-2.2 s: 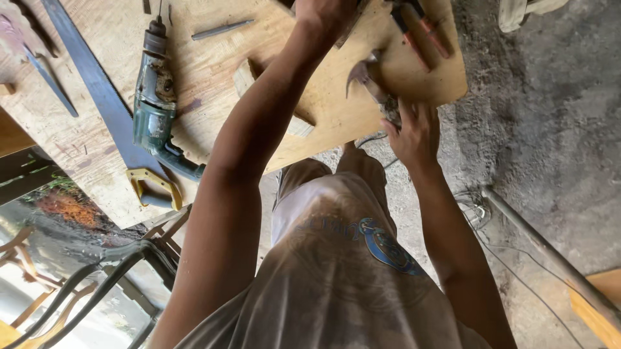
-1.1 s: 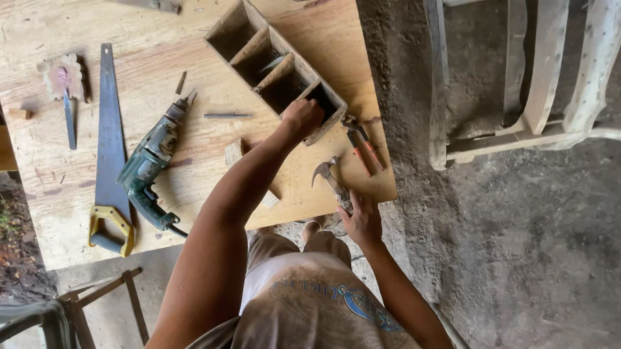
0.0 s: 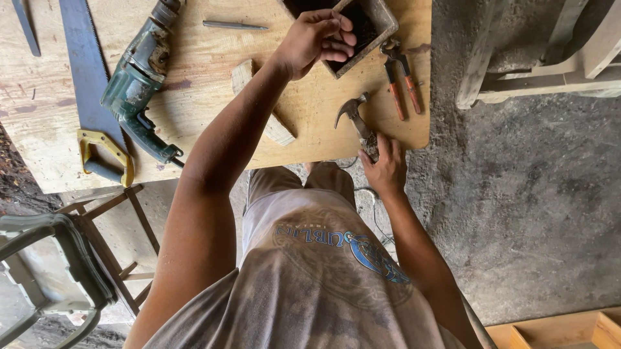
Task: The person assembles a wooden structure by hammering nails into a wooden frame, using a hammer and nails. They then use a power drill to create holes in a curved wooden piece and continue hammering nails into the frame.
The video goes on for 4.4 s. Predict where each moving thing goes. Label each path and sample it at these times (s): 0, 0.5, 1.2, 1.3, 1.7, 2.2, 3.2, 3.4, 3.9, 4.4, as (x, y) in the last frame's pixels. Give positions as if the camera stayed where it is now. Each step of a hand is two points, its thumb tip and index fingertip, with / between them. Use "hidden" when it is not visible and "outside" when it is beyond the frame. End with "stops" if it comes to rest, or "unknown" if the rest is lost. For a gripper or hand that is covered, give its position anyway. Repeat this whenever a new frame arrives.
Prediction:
claw hammer with wooden handle: (360, 124) (360, 128) (358, 124) (360, 125) (368, 114) (373, 134) (348, 120) (338, 115) (345, 115) (353, 123)
curved pale wooden piece: (268, 116) (268, 116) (268, 116) (268, 116) (268, 116) (268, 116) (323, 102) (320, 101) (315, 94) (315, 94)
small metal nail: hidden hidden hidden (327, 37) (281, 72) (303, 98) hidden hidden hidden hidden
left hand: (338, 24)/(349, 30) (339, 13)/(343, 28) (331, 28)/(330, 38) (314, 28)/(315, 38) (271, 66)/(274, 71) (297, 96)/(298, 96) (318, 96)/(317, 93) (314, 95)/(315, 92) (297, 92)/(295, 92) (263, 91)/(260, 95)
right hand: (360, 153)/(379, 132) (360, 154)/(379, 133) (359, 152)/(378, 130) (360, 151)/(379, 129) (368, 145)/(387, 121) (360, 163)/(366, 147) (338, 146)/(361, 120) (338, 142)/(357, 113) (336, 140)/(357, 113) (343, 145)/(362, 116)

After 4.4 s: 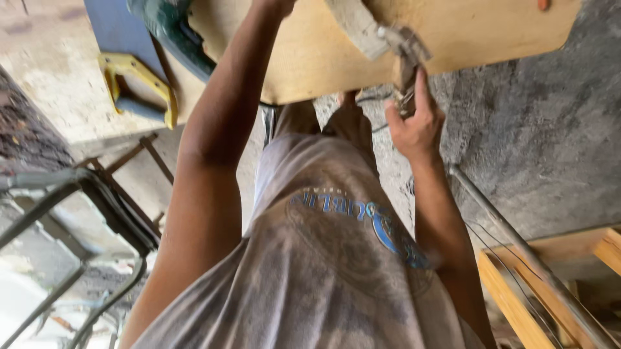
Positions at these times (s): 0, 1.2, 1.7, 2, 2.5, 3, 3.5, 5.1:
claw hammer with wooden handle: (406, 68) (337, 14) (329, 7) (332, 5) (334, 1) (334, 3) outside (347, 95)
curved pale wooden piece: (355, 21) hidden hidden (299, 47) (294, 33) (292, 37) (285, 44) hidden
right hand: (387, 97)/(420, 59) (346, 51)/outside (342, 33)/outside (347, 28)/outside (346, 34)/outside (346, 36)/outside (367, 43)/outside (336, 121)/(366, 101)

